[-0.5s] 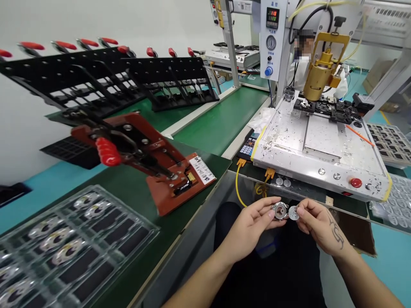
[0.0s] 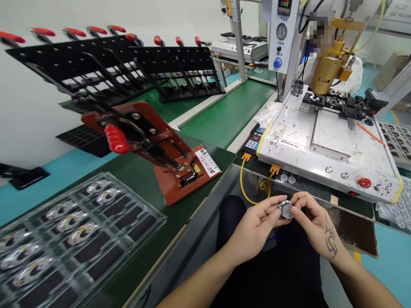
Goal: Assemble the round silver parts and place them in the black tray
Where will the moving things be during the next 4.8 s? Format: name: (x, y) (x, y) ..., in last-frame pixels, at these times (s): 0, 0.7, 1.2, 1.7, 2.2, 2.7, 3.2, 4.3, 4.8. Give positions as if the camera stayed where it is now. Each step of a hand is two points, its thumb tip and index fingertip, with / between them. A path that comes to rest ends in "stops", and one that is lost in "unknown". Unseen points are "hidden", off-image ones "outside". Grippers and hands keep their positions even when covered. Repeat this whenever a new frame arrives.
round silver watch case: (285, 210) (286, 209) (279, 206) (271, 204) (252, 208) (215, 175) (195, 169) (178, 185) (178, 185)
small silver disc cover: (288, 210) (288, 211) (280, 207) (272, 202) (255, 204) (225, 169) (201, 166) hidden hidden
red-handled toggle press lever: (117, 139) (117, 139) (117, 139) (117, 139) (117, 139) (101, 132) (115, 137) stops
left hand: (286, 211)/(289, 197) (288, 215)/(292, 200) (280, 211)/(282, 188) (276, 208)/(270, 206) (251, 206)/(250, 200) (85, 99)/(88, 139) (161, 177)/(161, 183) unknown
right hand: (292, 207)/(294, 215) (292, 208)/(295, 216) (284, 209)/(280, 206) (275, 206)/(274, 200) (261, 210)/(249, 196) (224, 179)/(218, 163) (203, 173)/(200, 164) (145, 83)/(169, 108) unknown

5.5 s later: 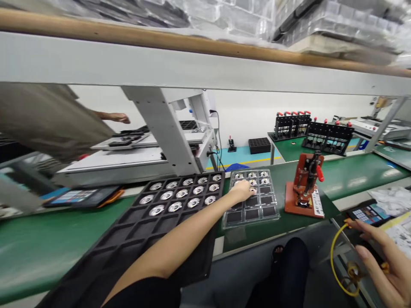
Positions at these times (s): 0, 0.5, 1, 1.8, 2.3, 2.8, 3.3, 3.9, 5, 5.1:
round silver watch case: hidden hidden hidden outside outside (408, 255) outside outside outside outside
round silver watch case: (252, 189) (350, 230) outside outside outside outside stops
left hand: (254, 193)/(251, 192) (343, 224)/(350, 232) outside outside outside outside/(410, 248) outside outside outside outside/(409, 307)
right hand: (360, 251)/(356, 224) (395, 275)/(378, 239) outside outside outside unknown

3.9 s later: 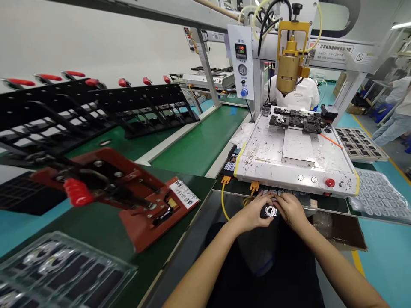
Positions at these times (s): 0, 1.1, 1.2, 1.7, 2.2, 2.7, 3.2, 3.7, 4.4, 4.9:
round silver watch case: (271, 211) (264, 217) (263, 218) (262, 223) (264, 225) (265, 226) (265, 228) (266, 226) (261, 225) (256, 220)
small silver disc cover: hidden (283, 214) (280, 217) (271, 222) (264, 226) (264, 227) (264, 229) (265, 228) (259, 224) (255, 221)
left hand: (270, 220)/(275, 209) (270, 224)/(264, 209) (263, 220)/(262, 209) (257, 222)/(263, 211) (259, 225)/(266, 213) (261, 227)/(268, 214) (261, 228)/(268, 215) (260, 228)/(266, 215) (262, 230)/(264, 209) (256, 227)/(256, 224)
right hand: (275, 202)/(272, 200) (284, 210)/(287, 215) (281, 212)/(284, 218) (274, 217)/(278, 225) (268, 221)/(272, 228) (268, 222)/(273, 229) (267, 223)/(273, 230) (268, 222)/(273, 229) (263, 227)/(262, 225) (256, 221)/(261, 219)

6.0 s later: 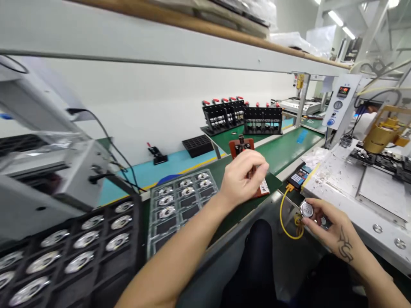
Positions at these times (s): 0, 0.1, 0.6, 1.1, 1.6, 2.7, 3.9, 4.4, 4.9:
round silver watch case: (249, 189) (249, 189) (249, 189) (247, 186) (205, 187) (213, 201) outside outside outside
round silver watch case: (306, 209) (304, 204) (273, 188) (261, 182) (247, 188) stops
round silver watch case: (166, 212) (166, 212) (166, 212) (166, 212) (166, 212) (166, 212) (166, 212) (166, 212) (189, 196)
small silver disc cover: (306, 209) (304, 204) (273, 188) (260, 182) hidden hidden hidden hidden hidden
red-handled toggle press lever: (247, 167) (246, 162) (238, 124) (238, 124) (238, 124) (243, 159) (246, 156) stops
left hand: (271, 171)/(270, 177) (267, 166)/(255, 176) (230, 140)/(230, 143) (249, 191)/(250, 186) (207, 192)/(209, 185) (217, 208)/(223, 193) outside (146, 219)/(144, 221) (187, 197)/(188, 198)
right hand: (306, 219)/(305, 204) (303, 213)/(302, 198) (271, 194)/(270, 184) (259, 187)/(257, 180) (247, 193)/(244, 186) (250, 176)/(242, 167) unknown

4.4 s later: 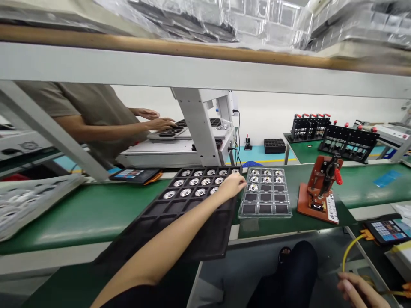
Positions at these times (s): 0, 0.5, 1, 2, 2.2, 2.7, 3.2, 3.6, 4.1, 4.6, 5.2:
round silver watch case: (253, 187) (276, 184) outside hidden outside outside outside stops
left hand: (245, 184)/(243, 185) (276, 184)/(277, 185) outside outside outside outside outside outside outside outside outside

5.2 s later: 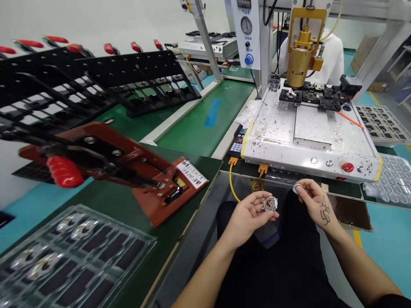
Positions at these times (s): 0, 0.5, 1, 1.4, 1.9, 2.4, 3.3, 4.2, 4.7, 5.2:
round silver watch case: (173, 193) (173, 193) (173, 193) (173, 193) (173, 193) (173, 193) (173, 193) (173, 193) (166, 192) outside
round silver watch case: (270, 204) (267, 208) (266, 211) (267, 213) (268, 213) (263, 205) (242, 210) (210, 176) (181, 178) (168, 191)
small silver disc cover: (297, 188) (283, 201) (279, 208) (269, 214) (269, 215) (261, 213) (242, 210) (210, 176) (181, 178) hidden
red-handled toggle press lever: (64, 171) (64, 171) (64, 171) (64, 171) (64, 171) (64, 171) (64, 171) outside outside outside
left hand: (275, 213)/(270, 198) (262, 208)/(266, 196) (261, 211)/(267, 197) (263, 214)/(268, 199) (266, 216)/(272, 199) (260, 213)/(260, 190) (243, 214)/(243, 214) outside (172, 197)/(173, 184) outside
right hand: (297, 189)/(296, 189) (285, 198)/(286, 199) (283, 204)/(287, 211) (272, 209)/(276, 216) (272, 210)/(277, 216) (267, 208)/(265, 208) (248, 218)/(234, 203) (214, 187)/(207, 172) (182, 185)/(177, 176) (169, 198)/(171, 193)

